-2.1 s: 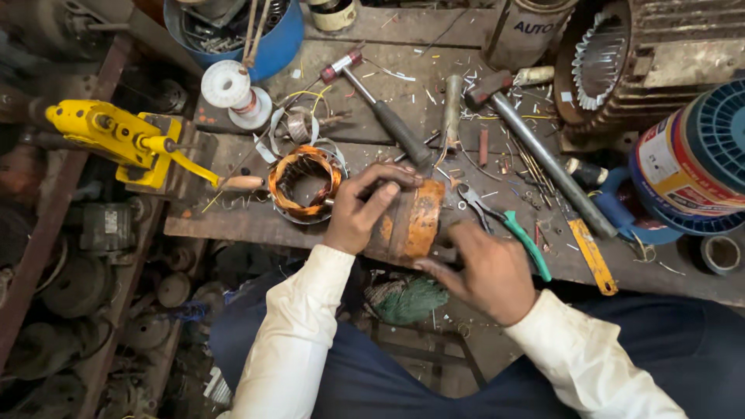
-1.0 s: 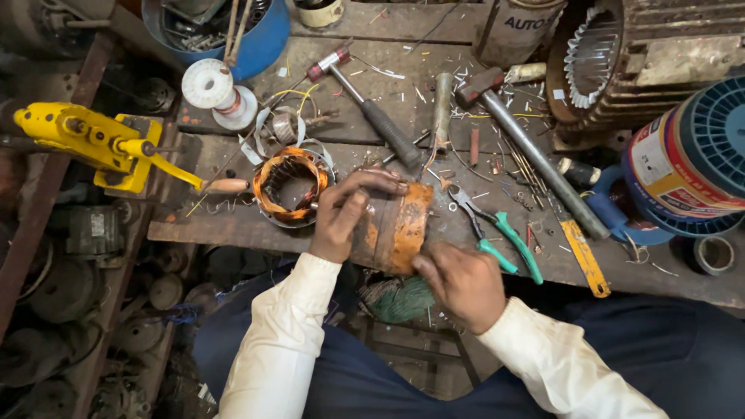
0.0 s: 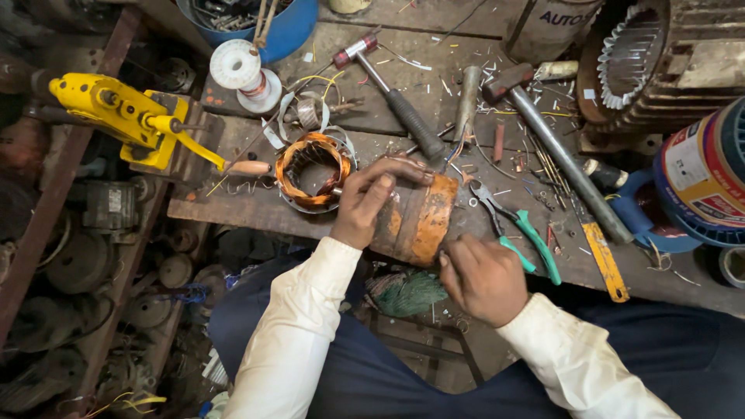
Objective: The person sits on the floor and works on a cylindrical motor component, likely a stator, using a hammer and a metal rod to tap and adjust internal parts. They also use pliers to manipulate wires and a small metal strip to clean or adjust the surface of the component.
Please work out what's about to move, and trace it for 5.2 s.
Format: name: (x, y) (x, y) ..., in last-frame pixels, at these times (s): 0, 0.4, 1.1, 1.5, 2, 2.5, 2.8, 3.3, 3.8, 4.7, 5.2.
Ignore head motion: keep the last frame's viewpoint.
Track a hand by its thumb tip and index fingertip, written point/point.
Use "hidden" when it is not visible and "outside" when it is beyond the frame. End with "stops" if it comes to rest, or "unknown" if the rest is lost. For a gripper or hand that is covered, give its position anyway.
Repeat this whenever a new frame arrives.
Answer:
rusty orange cylindrical motor: (414, 218) (415, 217) (416, 216) (414, 211) (415, 206) stops
small steel wrench: hidden hidden hidden hidden (491, 118) (518, 161) (535, 189) (498, 240) (469, 233) (464, 221) (461, 246)
left hand: (389, 177)/(416, 177) (391, 178)/(419, 178) (391, 177)/(419, 179) (391, 161)/(418, 163) (387, 152)/(416, 157) (385, 144)/(417, 153) (388, 139)/(420, 148) (387, 142)/(419, 151) (389, 142)/(422, 153) (395, 147)/(423, 160) (395, 142)/(423, 156)
right hand: (446, 261)/(449, 252) (447, 263)/(450, 246) (443, 261)/(449, 252) (504, 255)/(515, 248) (473, 165)/(476, 148) (478, 180)/(481, 152) (559, 213)/(549, 213) (510, 254)/(516, 248) (470, 236)/(465, 238) (465, 220)/(480, 200) (466, 273)/(471, 255)

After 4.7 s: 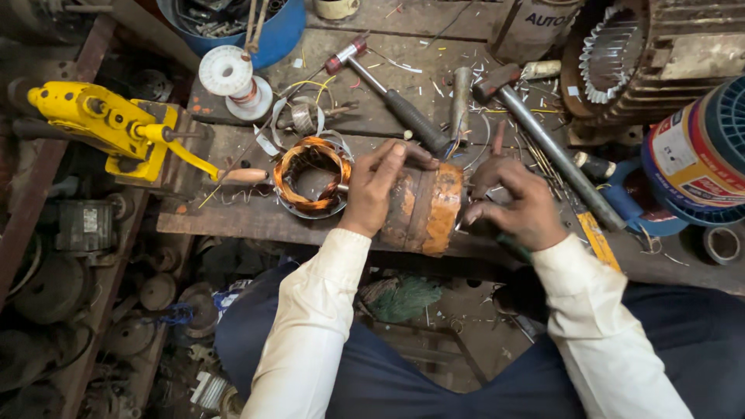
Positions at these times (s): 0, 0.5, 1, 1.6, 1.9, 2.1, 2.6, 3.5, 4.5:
green-handled pliers: (510, 242) (510, 242) (532, 249) (465, 284) (440, 297) stops
small steel wrench: (464, 216) (466, 240) (467, 213) (476, 213) (475, 243) (485, 213) (474, 207) (451, 260) hidden
left hand: (398, 148)/(423, 160) (397, 143)/(423, 156) (390, 143)/(421, 157) (392, 142)/(427, 157) (388, 140)/(421, 156) (398, 141)/(422, 154) (399, 152)/(420, 161) (458, 219)/(435, 175) (443, 245)/(418, 183)
right hand: (465, 216)/(479, 195) (472, 266)/(478, 248) (478, 198)/(485, 180) (486, 158)/(496, 150) (496, 260)/(504, 237) (519, 195)/(513, 174) (493, 136)/(489, 134) (459, 258)/(456, 246) (493, 245)/(496, 237)

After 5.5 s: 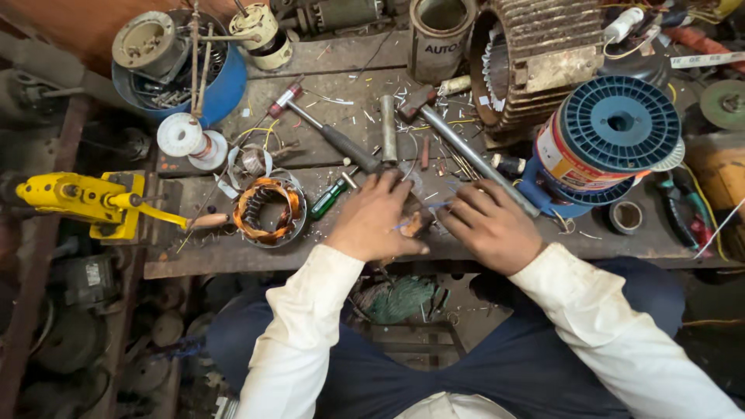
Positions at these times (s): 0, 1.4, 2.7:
rusty orange cylindrical motor: (403, 216) (388, 220) (389, 227)
small steel wrench: (440, 207) (417, 222) (424, 232)
left hand: (420, 254)/(406, 179) (418, 241)/(397, 193) (402, 257)/(404, 211)
right hand: (461, 231)/(442, 210) (432, 236)/(424, 221) (453, 236)/(433, 220)

